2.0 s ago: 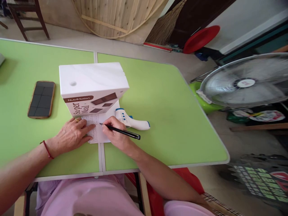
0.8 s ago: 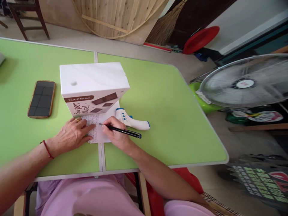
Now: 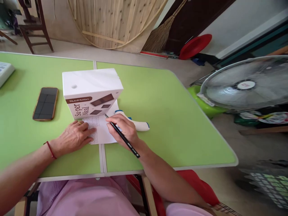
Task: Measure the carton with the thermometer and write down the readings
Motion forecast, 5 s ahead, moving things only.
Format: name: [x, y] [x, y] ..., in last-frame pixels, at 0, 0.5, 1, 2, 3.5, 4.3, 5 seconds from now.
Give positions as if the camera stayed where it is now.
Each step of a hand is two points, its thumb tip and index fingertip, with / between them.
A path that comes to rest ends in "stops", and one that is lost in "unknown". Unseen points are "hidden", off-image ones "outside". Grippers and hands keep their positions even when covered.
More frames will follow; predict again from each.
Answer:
white Super Meal carton: [92, 93] [92, 93] [92, 93] [94, 104] [101, 103] [101, 103] [97, 104]
black pen: [122, 136] [114, 129] [113, 128] [116, 136] stops
white and blue infrared thermometer: [135, 124] [135, 124] [135, 124] [135, 124] [112, 142] [111, 145] [132, 126]
left hand: [91, 137]/[93, 131] [93, 138]/[92, 133] [93, 139]/[90, 142] [90, 119]/[83, 107] [96, 126]/[90, 110] stops
right hand: [109, 124]/[104, 122] [119, 118]/[107, 111] [108, 119]/[108, 108] unknown

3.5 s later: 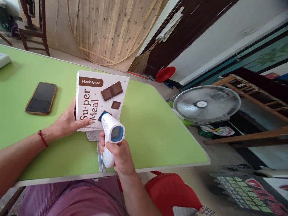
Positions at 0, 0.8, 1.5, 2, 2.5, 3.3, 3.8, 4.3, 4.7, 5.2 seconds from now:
white Super Meal carton: [100, 100] [100, 100] [96, 101] [96, 101] [90, 87] [100, 89] stops
black pen: [114, 134] [114, 134] [114, 134] [114, 134] [111, 127] [150, 136] [125, 126] [122, 127] stops
white and blue infrared thermometer: [111, 137] [112, 137] [129, 123] [124, 116] [127, 116] stops
left hand: [95, 121]/[88, 107] [94, 122]/[88, 108] [93, 120]/[87, 106] [92, 119]/[85, 106] [86, 112]/[78, 97] [95, 133]/[93, 134] [94, 137]/[92, 136] stops
right hand: [102, 142]/[99, 139] [103, 142]/[99, 136] [127, 130]/[124, 119] [122, 120]/[116, 113] [109, 124]/[108, 122] [133, 134]/[122, 135] [103, 125]/[105, 126] stops

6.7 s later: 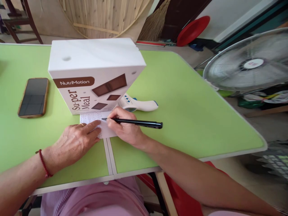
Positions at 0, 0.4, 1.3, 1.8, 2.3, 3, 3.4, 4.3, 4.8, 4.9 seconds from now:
white Super Meal carton: [95, 75] [95, 75] [95, 75] [95, 75] [95, 75] [95, 75] [95, 75] [92, 86] [95, 86] [95, 87]
black pen: [133, 122] [135, 120] [135, 121] [133, 121] [153, 126] [124, 117] stops
white and blue infrared thermometer: [137, 105] [137, 105] [137, 105] [137, 105] [137, 105] [137, 105] [137, 105] [144, 84] [116, 130] [115, 130]
left hand: [99, 135]/[97, 133] [99, 134]/[97, 133] [98, 134]/[97, 133] [98, 134]/[97, 133] [97, 135]/[96, 133] [95, 134]/[94, 133] [94, 123]/[89, 112] [86, 106]/[82, 97] [88, 106]/[84, 98] [88, 106]/[84, 98]
right hand: [109, 119]/[111, 122] [111, 117]/[113, 120] [110, 118]/[112, 120] [109, 118]/[111, 121] [117, 117]/[117, 121] [122, 95]/[111, 96] [131, 101]/[121, 90] [137, 97]/[137, 90] [104, 134]/[102, 128] [103, 132]/[103, 128]

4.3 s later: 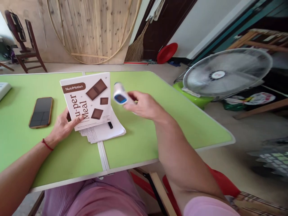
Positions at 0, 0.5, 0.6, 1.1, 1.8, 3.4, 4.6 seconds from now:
white Super Meal carton: [87, 101] [89, 101] [89, 101] [90, 101] [90, 100] [88, 100] [79, 90]
black pen: [110, 125] [110, 125] [110, 125] [110, 125] [110, 125] [110, 125] [108, 112]
white and blue infrared thermometer: [123, 98] [107, 131] [106, 131] [107, 131] [106, 131] [118, 106] [121, 111]
right hand: [123, 107]/[122, 102] [98, 136]/[98, 132] [98, 135]/[99, 133] [98, 135]/[99, 135] [98, 135]/[100, 137] [120, 112]/[113, 104] [113, 121]/[104, 119]

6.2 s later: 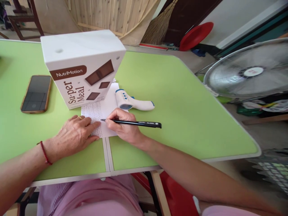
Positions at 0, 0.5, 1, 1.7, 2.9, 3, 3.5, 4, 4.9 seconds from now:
black pen: [132, 123] [131, 124] [132, 122] [132, 123] [134, 119] [134, 119] [135, 118] [133, 119] [137, 120]
right hand: [105, 120]/[110, 124] [104, 121]/[109, 124] [106, 120]/[110, 122] [105, 120]/[111, 123] [109, 119]/[113, 121] [109, 119]/[113, 121] [110, 118]/[113, 121] [108, 118]/[112, 121] [123, 106]/[116, 104]

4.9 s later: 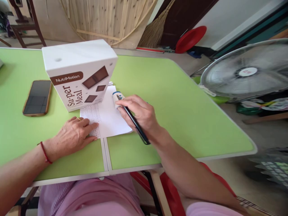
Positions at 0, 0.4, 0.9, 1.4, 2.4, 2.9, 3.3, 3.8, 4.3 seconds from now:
white Super Meal carton: [81, 74] [81, 74] [81, 74] [85, 82] [92, 96] [92, 95] [94, 95] stops
black pen: [134, 121] [120, 98] [110, 105] [110, 103] [110, 103] hidden hidden hidden hidden
white and blue infrared thermometer: [120, 99] [120, 99] [120, 99] [120, 99] [126, 103] [154, 94] [112, 142] [109, 141] [112, 144]
left hand: [95, 136]/[96, 126] [93, 135]/[94, 125] [93, 130]/[94, 124] unknown
right hand: [120, 107]/[113, 106] [124, 104]/[123, 80] [108, 109]/[105, 101] [105, 112]/[106, 111] [129, 110]/[121, 100] [132, 106]/[132, 99] [104, 141]/[105, 145] [100, 142]/[98, 140] [102, 143]/[100, 137]

